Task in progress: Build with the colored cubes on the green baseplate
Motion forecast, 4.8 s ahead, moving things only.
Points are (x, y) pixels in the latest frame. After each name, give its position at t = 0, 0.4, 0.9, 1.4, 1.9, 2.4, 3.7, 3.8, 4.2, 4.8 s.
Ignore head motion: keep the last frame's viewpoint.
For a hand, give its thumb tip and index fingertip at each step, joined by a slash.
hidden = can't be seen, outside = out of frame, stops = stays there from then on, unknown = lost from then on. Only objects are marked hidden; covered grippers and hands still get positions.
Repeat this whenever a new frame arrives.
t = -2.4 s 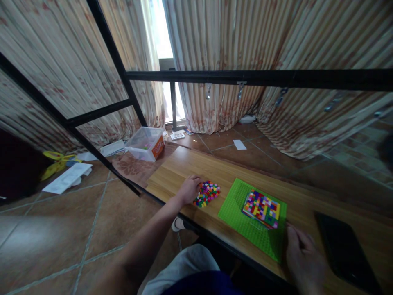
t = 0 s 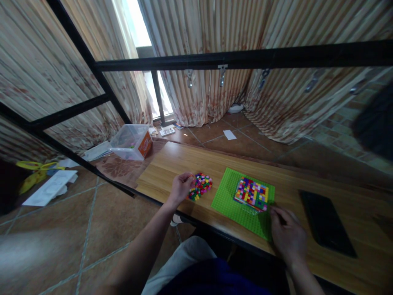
left hand: (196, 177)/(195, 178) (197, 177)/(193, 176) (197, 175)/(193, 176) (196, 175)/(192, 176) (199, 179)/(197, 177) (196, 174)/(196, 180) (193, 176)/(191, 182) (194, 176)/(190, 182) (196, 173)/(195, 182) (189, 184)/(188, 181)

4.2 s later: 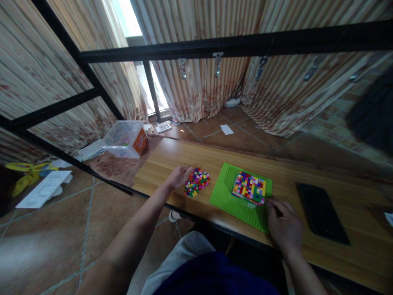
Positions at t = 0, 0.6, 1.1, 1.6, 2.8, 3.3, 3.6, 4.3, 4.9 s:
small orange cube: hidden (186, 173) (186, 173) (186, 173) (186, 173) (184, 173) (184, 171) (229, 166) (240, 170)
left hand: (193, 169)/(192, 178) (186, 181)/(186, 177) (190, 198)/(190, 186) (191, 191)/(193, 180) (194, 188)/(198, 185) (180, 175)/(187, 170) (183, 172)/(187, 174) (227, 168)/(230, 169) (235, 169)/(240, 173)
right hand: (269, 204)/(266, 202) (268, 204)/(266, 203) (267, 205)/(265, 203) (265, 205)/(264, 203) (265, 204)/(263, 203) (266, 205)/(264, 203) (265, 204)/(263, 202) (263, 186)/(261, 182) (257, 184)/(257, 178)

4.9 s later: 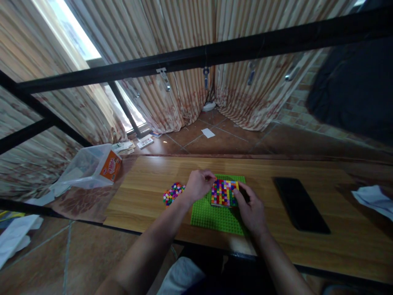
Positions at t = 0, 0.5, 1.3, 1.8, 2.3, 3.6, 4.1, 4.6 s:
left hand: (213, 179)/(217, 182) (213, 180)/(217, 184) (172, 201)/(178, 196) (165, 201)/(169, 196) (167, 198)/(170, 197) (165, 196)/(169, 198) (164, 198)/(171, 195) (170, 196)/(174, 193)

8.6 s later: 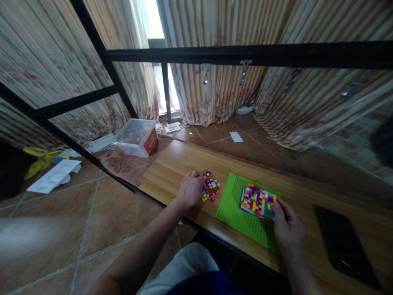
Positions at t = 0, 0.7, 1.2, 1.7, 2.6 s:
left hand: (202, 184)/(203, 186) (198, 184)/(203, 186) (201, 184)/(205, 186) (200, 191)/(202, 192) (204, 193)/(207, 193)

